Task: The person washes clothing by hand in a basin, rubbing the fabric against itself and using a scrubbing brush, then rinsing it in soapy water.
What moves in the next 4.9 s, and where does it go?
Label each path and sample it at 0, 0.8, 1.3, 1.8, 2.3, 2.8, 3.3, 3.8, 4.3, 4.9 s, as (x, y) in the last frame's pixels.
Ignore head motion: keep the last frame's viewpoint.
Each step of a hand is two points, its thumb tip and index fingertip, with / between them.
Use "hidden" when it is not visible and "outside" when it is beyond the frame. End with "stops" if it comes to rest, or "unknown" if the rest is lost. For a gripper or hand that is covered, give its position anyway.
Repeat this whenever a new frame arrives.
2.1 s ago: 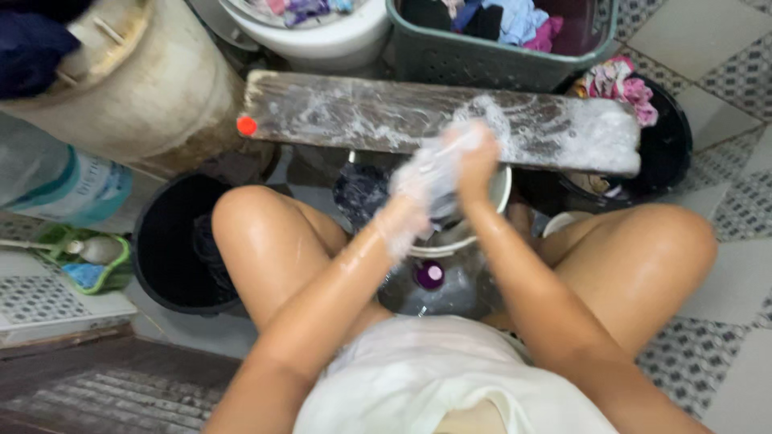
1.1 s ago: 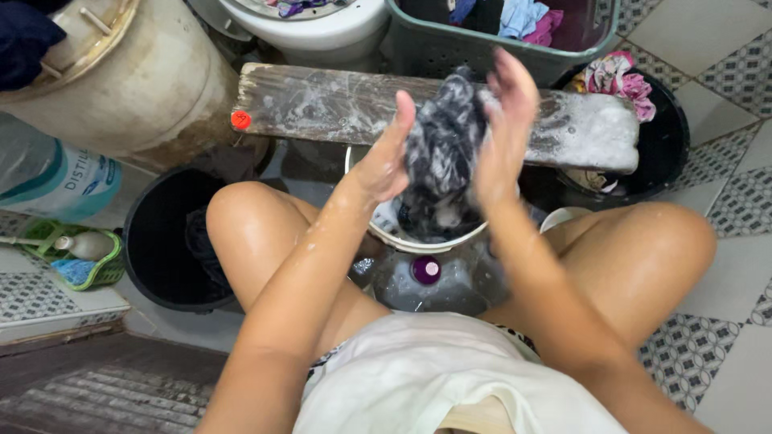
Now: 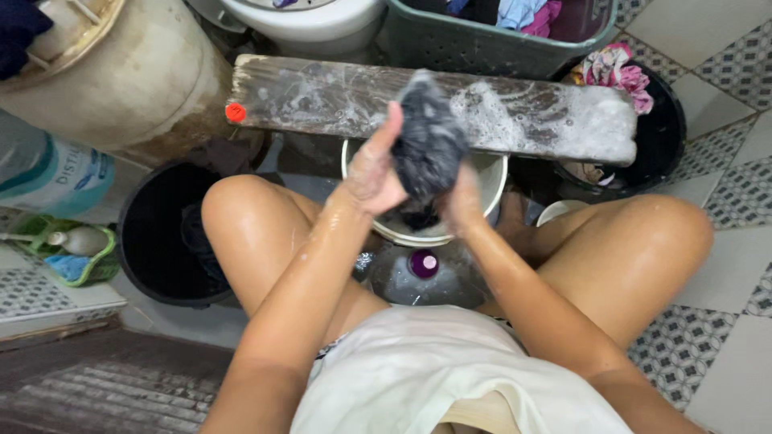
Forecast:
dark soapy garment: (428, 145) (418, 160) (403, 197) (412, 205) (417, 258) (428, 238) (410, 172) (421, 196) (418, 127) (434, 150)
left hand: (394, 110)/(443, 117) (366, 119)/(410, 123) (421, 149)/(439, 155) (416, 204)/(398, 200) (427, 240)/(406, 236) (435, 225)/(412, 230) (392, 121)/(412, 130) (413, 152)/(427, 165) (423, 162)/(414, 146) (393, 144)/(381, 133)
right hand: (466, 154)/(451, 154) (451, 177)/(455, 149) (420, 157)/(426, 156) (434, 213)/(448, 177) (423, 274)/(425, 232) (432, 250)/(436, 232) (400, 196)/(404, 166) (437, 155)/(439, 158) (442, 106)/(433, 84) (471, 191)/(501, 165)

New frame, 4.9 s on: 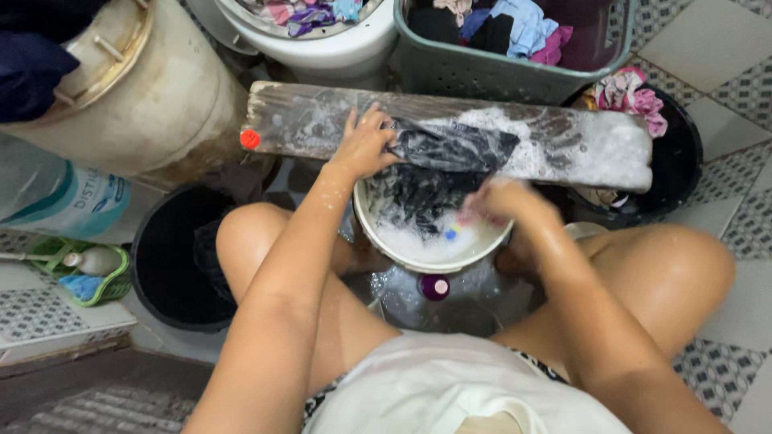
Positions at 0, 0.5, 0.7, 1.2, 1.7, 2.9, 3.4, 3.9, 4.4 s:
dark soapy garment: (440, 163) (448, 190) (452, 181) (469, 175) (454, 181) (442, 176) (433, 174) (410, 216) (407, 209)
blue, yellow and red scrubber: (458, 225) (431, 223) (421, 222) (411, 159) (436, 149) (502, 165) (528, 181) (514, 264) (544, 253)
wooden washing plank: (449, 136) (449, 136) (452, 139) (446, 156) (455, 156) stops
left hand: (400, 156)/(387, 145) (414, 150)/(393, 113) (404, 143)/(385, 114) (396, 180)/(403, 155) (397, 175)/(396, 159) (381, 168)/(394, 163) (485, 200)/(466, 190) (432, 200)/(414, 177) (347, 179)/(312, 175)
right hand: (477, 203)/(507, 177) (447, 273)/(455, 254) (434, 225)/(443, 201) (434, 176)/(441, 156) (447, 158)/(446, 137) (488, 163)/(489, 132) (498, 175)/(496, 144) (479, 247)/(427, 207) (528, 259)/(491, 218)

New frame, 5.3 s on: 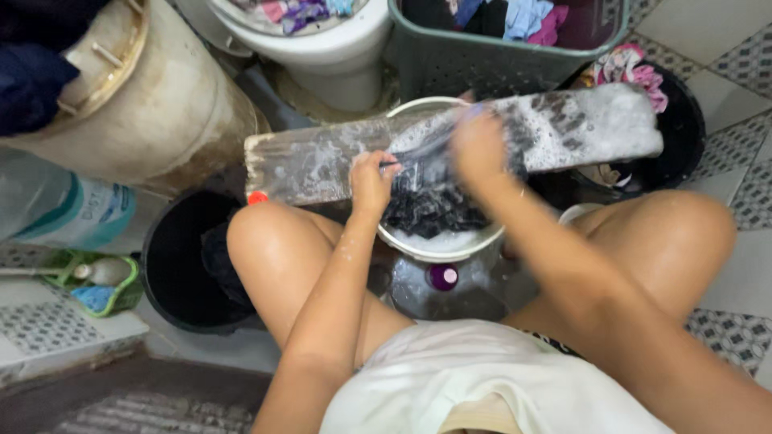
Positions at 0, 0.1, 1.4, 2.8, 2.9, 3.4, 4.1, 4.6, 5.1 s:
dark soapy garment: (437, 181) (467, 171) (425, 170) (435, 171) (432, 171) (459, 159) (472, 175) (422, 167) (437, 161)
blue, yellow and red scrubber: (473, 121) (429, 159) (498, 190) (515, 105) (468, 121) (398, 171) (591, 112) (450, 146) (501, 90)
left hand: (399, 167)/(393, 162) (400, 167)/(393, 161) (365, 113)/(444, 119) (377, 171)/(374, 184) (377, 170)/(375, 182) (381, 172)/(379, 186) (441, 193)/(443, 170) (360, 156)/(357, 174) (376, 150)/(366, 170)
right hand: (446, 152)/(445, 133) (433, 167)/(431, 151) (509, 171)/(477, 172) (481, 138)/(475, 103) (454, 155)/(461, 129) (420, 177)/(418, 157) (574, 130)/(578, 102) (457, 168)/(430, 143) (485, 110)/(493, 79)

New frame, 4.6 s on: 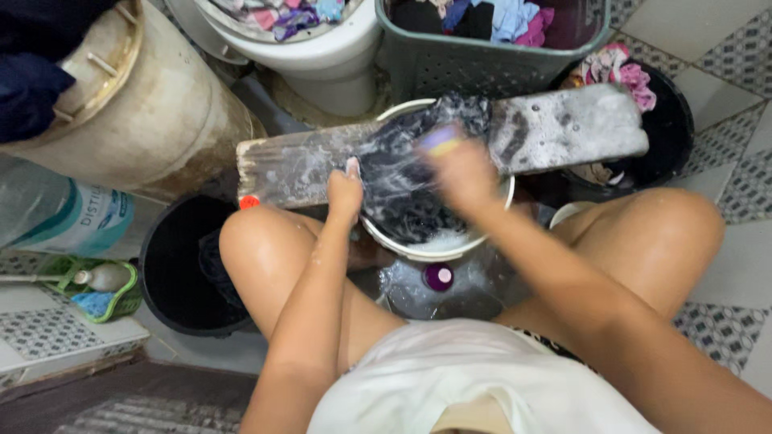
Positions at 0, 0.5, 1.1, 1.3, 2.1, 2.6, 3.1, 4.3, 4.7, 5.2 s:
dark soapy garment: (416, 169) (430, 162) (425, 173) (414, 162) (428, 159) (438, 160) (418, 162) (433, 174) (461, 167) (429, 157)
blue, yellow and red scrubber: (442, 147) (491, 92) (451, 213) (451, 220) (370, 152) (391, 142) (472, 144) (491, 120) (400, 151) (536, 151)
left hand: (354, 158)/(352, 176) (370, 152)/(360, 172) (440, 184)/(446, 184) (413, 151)/(428, 147) (347, 165)/(340, 183) (351, 168)/(346, 182) (343, 161)/(337, 181) (346, 150)/(342, 164) (349, 157)/(343, 178) (374, 172)/(381, 164)
right hand: (449, 169)/(422, 144) (476, 112)/(484, 81) (458, 233)/(459, 207) (453, 239)/(435, 214) (391, 165)/(386, 145) (402, 147)/(400, 134) (471, 149)/(471, 135) (481, 139)/(483, 130) (416, 160)/(413, 146) (523, 156)/(540, 150)

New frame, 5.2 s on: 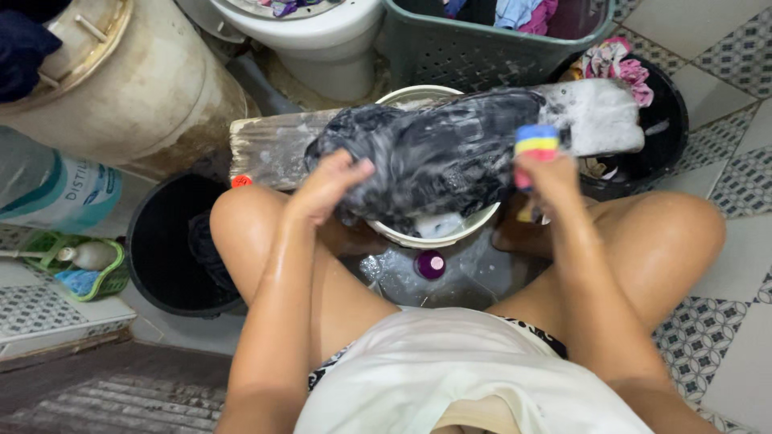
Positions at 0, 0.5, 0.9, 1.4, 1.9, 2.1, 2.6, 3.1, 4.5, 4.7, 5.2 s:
dark soapy garment: (428, 154) (410, 158) (435, 151) (438, 148) (428, 117) (423, 147) (432, 153) (436, 151) (438, 154) (450, 151) (448, 146)
blue, yellow and red scrubber: (536, 152) (425, 105) (516, 95) (532, 118) (639, 87) (526, 64) (526, 92) (482, 137) (506, 105) (411, 123) (380, 182)
left hand: (372, 168)/(379, 160) (352, 138)/(344, 145) (346, 142)/(339, 157) (368, 149)/(355, 155) (312, 62)/(328, 56) (351, 130)/(348, 128) (347, 145)/(343, 156) (356, 108)/(380, 123) (349, 145)/(341, 157) (352, 143)/(339, 151) (348, 139)/(337, 151)
right hand: (522, 156)/(540, 151) (421, 115)/(421, 96) (479, 111)/(493, 87) (518, 127)/(567, 93) (622, 99)/(629, 80) (504, 57)/(562, 17) (513, 83)/(520, 97) (476, 147)/(493, 105) (486, 110)/(491, 120) (401, 143)/(408, 133) (414, 178)/(416, 161)

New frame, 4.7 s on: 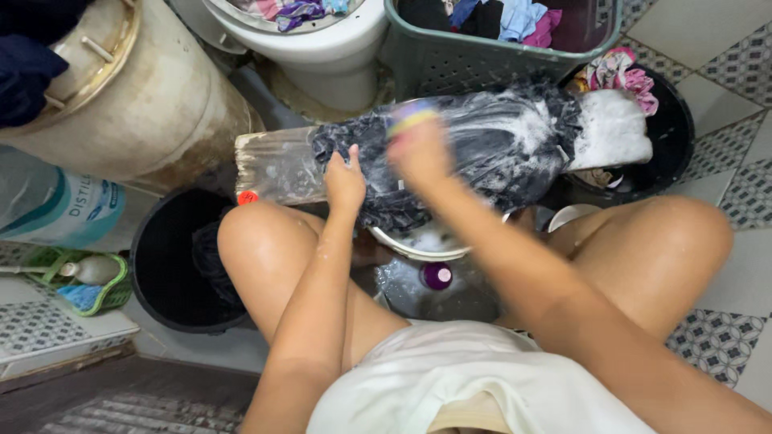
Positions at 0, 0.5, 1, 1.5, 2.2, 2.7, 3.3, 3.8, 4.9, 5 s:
dark soapy garment: (452, 151) (450, 145) (436, 148) (453, 143) (446, 148) (428, 157) (456, 150) (460, 150) (443, 133) (448, 137)
blue, yellow and red scrubber: (413, 123) (384, 184) (477, 156) (380, 176) (374, 176) (547, 116) (405, 105) (395, 140) (541, 109) (578, 105)
left hand: (354, 144)/(340, 153) (349, 141)/(339, 153) (340, 140)/(298, 132) (367, 128)/(391, 129) (367, 173)/(345, 157) (330, 157)/(314, 163) (334, 149)/(327, 152) (328, 148)/(320, 152) (385, 144)/(367, 133) (346, 132)/(350, 134)
right hand: (403, 144)/(410, 133) (417, 179)/(419, 162) (466, 175)/(484, 168) (389, 208)/(377, 148) (373, 189)/(382, 142) (522, 136)/(560, 121) (403, 128)/(387, 100) (419, 125)/(424, 112) (529, 117)/(565, 101) (557, 117)/(595, 104)

